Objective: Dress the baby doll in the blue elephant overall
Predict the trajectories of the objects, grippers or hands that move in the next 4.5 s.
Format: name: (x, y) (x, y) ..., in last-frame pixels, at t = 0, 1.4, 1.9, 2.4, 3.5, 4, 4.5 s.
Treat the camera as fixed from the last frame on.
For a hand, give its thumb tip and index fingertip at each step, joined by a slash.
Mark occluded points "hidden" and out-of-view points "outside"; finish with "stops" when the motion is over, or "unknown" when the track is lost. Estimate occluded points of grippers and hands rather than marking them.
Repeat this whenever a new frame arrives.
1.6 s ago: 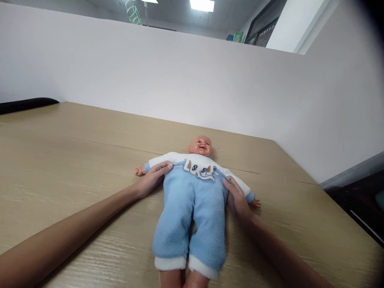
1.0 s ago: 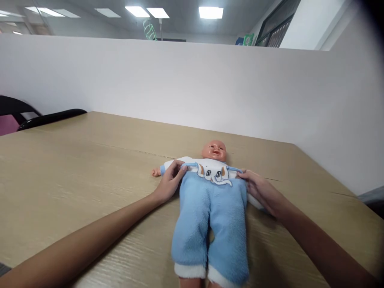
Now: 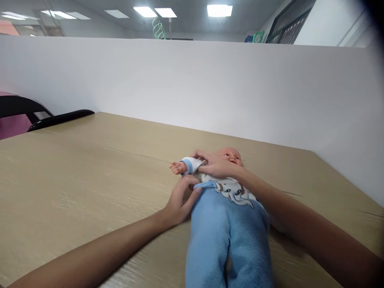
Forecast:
blue elephant overall: (229, 225) (223, 229) (225, 229) (222, 225) (224, 228) (224, 228) (219, 229)
left hand: (199, 188)/(200, 190) (202, 168)/(198, 171) unknown
right hand: (198, 169)/(190, 163) (215, 173)/(218, 177) (223, 171)/(223, 174) (224, 168)/(223, 171) (231, 180)/(236, 185) (268, 215)/(265, 196) (289, 211)/(298, 193)

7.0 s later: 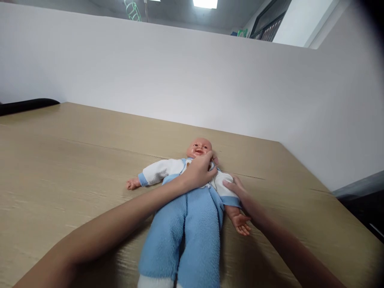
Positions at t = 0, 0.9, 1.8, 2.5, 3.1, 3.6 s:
baby doll in white top: (192, 182) (193, 184) (196, 180) (194, 180) (190, 181) (175, 173)
blue elephant overall: (186, 214) (187, 214) (190, 210) (188, 210) (180, 215) (163, 205)
left hand: (214, 168)/(217, 165) (229, 191)/(226, 183) (223, 186)/(229, 184) (226, 193)/(234, 178) (215, 165)/(213, 153) (171, 135)/(184, 139)

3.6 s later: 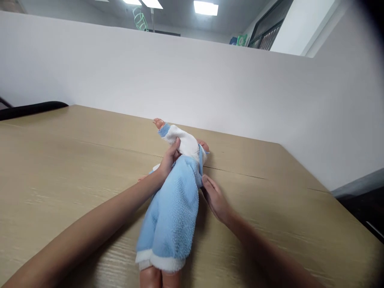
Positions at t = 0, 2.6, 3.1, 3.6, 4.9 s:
baby doll in white top: (184, 171) hidden (181, 164) (188, 171) (206, 183)
blue elephant overall: (175, 201) (161, 187) (168, 196) (179, 201) (199, 214)
right hand: (202, 176)/(193, 177) (196, 173)/(195, 169) (196, 163)/(194, 161) (207, 161)/(210, 163) (241, 187)/(234, 196)

